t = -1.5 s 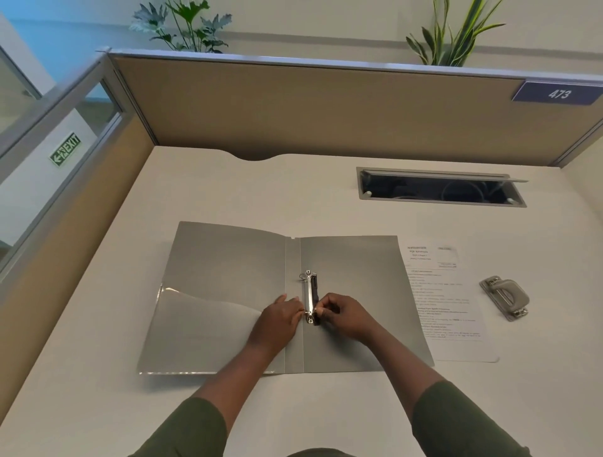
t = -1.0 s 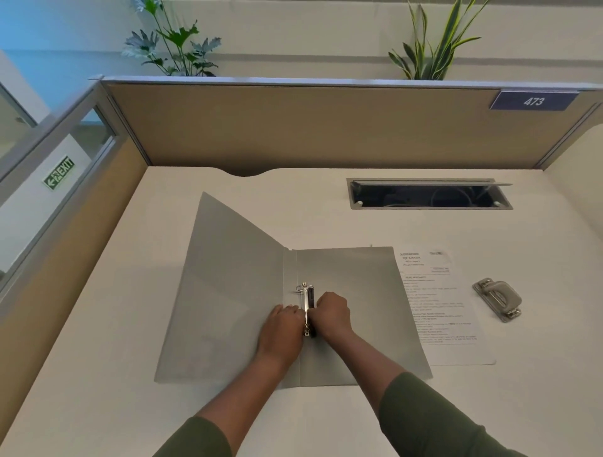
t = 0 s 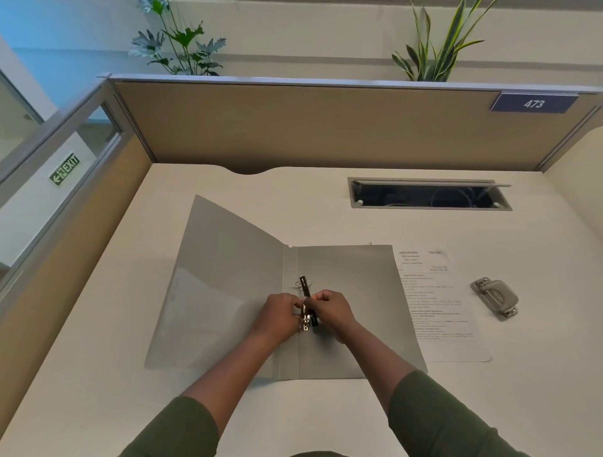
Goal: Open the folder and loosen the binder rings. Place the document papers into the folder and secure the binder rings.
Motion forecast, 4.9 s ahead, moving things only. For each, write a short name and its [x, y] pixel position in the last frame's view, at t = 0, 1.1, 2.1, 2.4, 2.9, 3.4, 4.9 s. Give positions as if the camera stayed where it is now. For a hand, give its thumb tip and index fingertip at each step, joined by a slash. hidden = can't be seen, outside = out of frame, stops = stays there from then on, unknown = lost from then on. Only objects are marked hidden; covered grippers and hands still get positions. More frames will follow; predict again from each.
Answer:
black plastic binder compressor bar: [309, 301] [316, 291] [343, 283] stops
stack of printed white papers: [437, 303] [437, 303] [437, 303] [437, 303] [443, 304] [450, 294] [425, 284]
left hand: [299, 319]/[306, 311] [304, 302]/[307, 291] [351, 307]/[355, 298] [403, 331]/[411, 320] [408, 337]/[412, 327] [407, 335]/[413, 314] [386, 291]/[392, 283]
right hand: [302, 300]/[309, 306] [318, 291]/[317, 299] [412, 293]/[415, 282] [466, 322]/[486, 319] [472, 316]/[474, 319] [488, 307]/[484, 290] [453, 297]/[447, 285]

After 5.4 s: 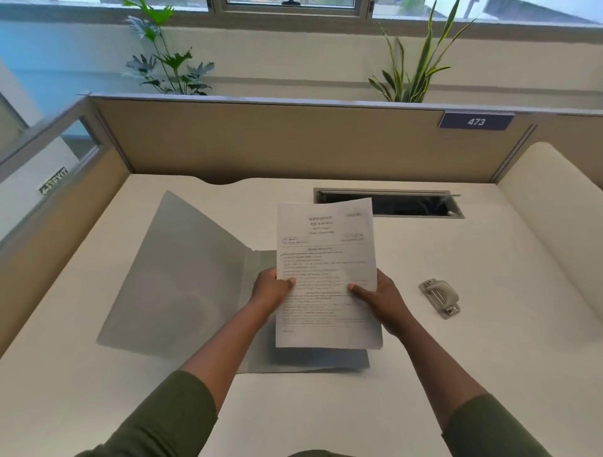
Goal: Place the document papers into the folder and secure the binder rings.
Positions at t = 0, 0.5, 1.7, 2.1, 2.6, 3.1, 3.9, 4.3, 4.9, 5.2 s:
stack of printed white papers: [327, 276] [302, 291] [301, 294] [301, 293] [302, 295] [306, 295] [303, 304] [295, 301] stops
left hand: [294, 279]/[297, 271] [253, 302]/[260, 301] [264, 318]/[265, 299] [265, 307]/[262, 283] [267, 296]/[265, 273] [268, 287]/[266, 275] [277, 284]/[276, 280] [328, 291]/[311, 289] [299, 294]/[297, 296] [306, 297]/[302, 298]
right hand: [349, 285]/[350, 271] [324, 292]/[325, 274] [320, 295]/[321, 277] [321, 297]/[320, 282] [322, 298]/[320, 283] [324, 298]/[323, 284] [322, 298]/[323, 294] [331, 289]/[312, 288] [317, 287]/[322, 289] [325, 291]/[326, 292]

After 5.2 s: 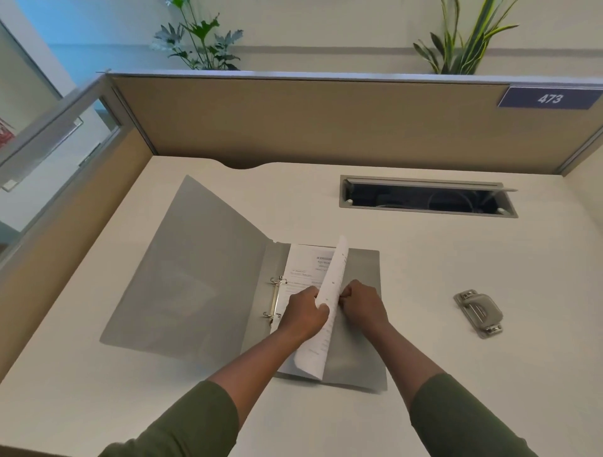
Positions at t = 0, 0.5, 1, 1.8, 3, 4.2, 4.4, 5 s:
black plastic binder compressor bar: [341, 300] [371, 276] [322, 276] [285, 293] [284, 297] [289, 298] [288, 299] [284, 302]
left hand: [323, 305]/[319, 306] [341, 308]/[337, 300] [313, 293]/[322, 298] [277, 296]/[281, 295] [274, 301]/[282, 287] [285, 297]/[290, 279] [284, 298]/[289, 280] [260, 296]/[268, 285]
right hand: [345, 298]/[346, 299] [389, 291]/[383, 288] [335, 290]/[331, 293] [283, 290]/[283, 293] [285, 295]/[283, 299] [289, 292]/[286, 293] stops

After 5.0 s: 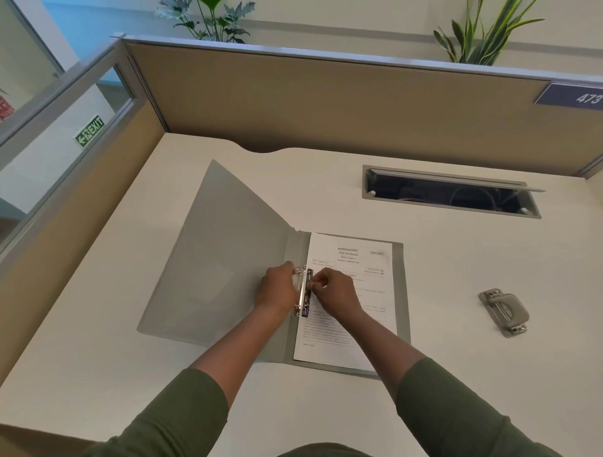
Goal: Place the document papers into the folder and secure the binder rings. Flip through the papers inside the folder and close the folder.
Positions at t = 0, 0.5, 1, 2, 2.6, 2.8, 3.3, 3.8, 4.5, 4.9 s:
stack of printed white papers: [348, 302] [348, 302] [348, 302] [348, 302] [348, 302] [348, 302] [348, 302] [349, 310] [330, 299] [323, 299]
left hand: [287, 286]/[295, 275] [285, 307]/[292, 307] [288, 307]/[293, 306] [297, 306]/[297, 305] [291, 301]/[298, 298] [289, 296]/[296, 271] [276, 300]/[274, 288] [330, 260]/[316, 257] [248, 260]/[250, 244] [230, 261]/[233, 245]
right hand: [312, 284]/[313, 283] [307, 307]/[305, 308] [305, 307]/[303, 308] [313, 292]/[317, 300] [377, 314]/[393, 305] [374, 337]/[404, 330] [394, 343]/[397, 343] [341, 325]/[342, 305] [372, 331]/[400, 322] [387, 340]/[401, 337]

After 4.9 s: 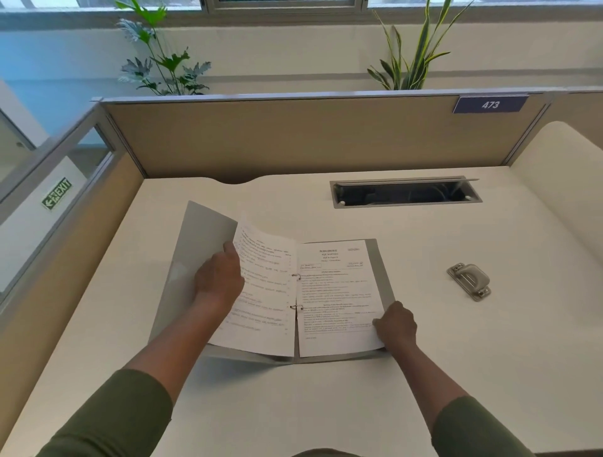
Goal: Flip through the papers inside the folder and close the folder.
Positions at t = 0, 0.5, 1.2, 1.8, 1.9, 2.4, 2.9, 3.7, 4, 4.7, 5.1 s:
stack of printed white papers: [316, 296] [315, 298] [311, 295] [304, 297] [302, 298] [302, 297] [300, 297] [303, 295] [298, 295] [301, 296] [306, 295]
left hand: [229, 272]/[230, 257] [222, 274]/[220, 256] [282, 267]/[279, 265] [229, 274]/[226, 264] [225, 275]/[222, 265] [234, 282]/[225, 259] [342, 278]/[334, 285] [342, 280]/[337, 281] [307, 280]/[302, 280] [323, 288]/[325, 283] [262, 289]/[265, 286]
right hand: [378, 320]/[389, 316] [387, 315]/[385, 312] [284, 286]/[283, 285] [372, 319]/[390, 310] [378, 320]/[389, 314] [384, 318]/[386, 321] [375, 313]/[371, 317] [356, 281]/[364, 282] [357, 278]/[361, 287] [364, 294]/[363, 290] [383, 298]/[378, 295]

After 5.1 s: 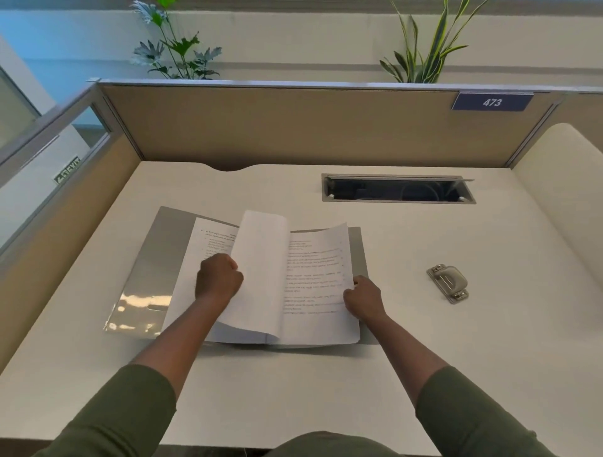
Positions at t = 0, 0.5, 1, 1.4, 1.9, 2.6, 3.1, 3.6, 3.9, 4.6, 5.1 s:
stack of printed white papers: [278, 285] [273, 284] [271, 286] [263, 284] [243, 281] [231, 287] [228, 285] [234, 270] [264, 265] [304, 278] [314, 282]
left hand: [231, 275]/[235, 272] [191, 284]/[193, 283] [198, 280]/[193, 275] [311, 256]/[296, 263] [223, 268]/[219, 265] [199, 284]/[182, 275] [193, 272]/[194, 277] [222, 248]/[226, 248] [266, 252]/[264, 252] [323, 259]/[324, 261] [304, 268]/[310, 270]
right hand: [351, 293]/[348, 289] [354, 290]/[349, 285] [345, 266]/[348, 288] [304, 272]/[298, 273] [300, 309]/[296, 284] [296, 316]/[296, 293] [294, 318]/[295, 294] [300, 314]/[298, 294] [300, 305]/[302, 287] [316, 259]/[317, 262] [333, 275]/[331, 271]

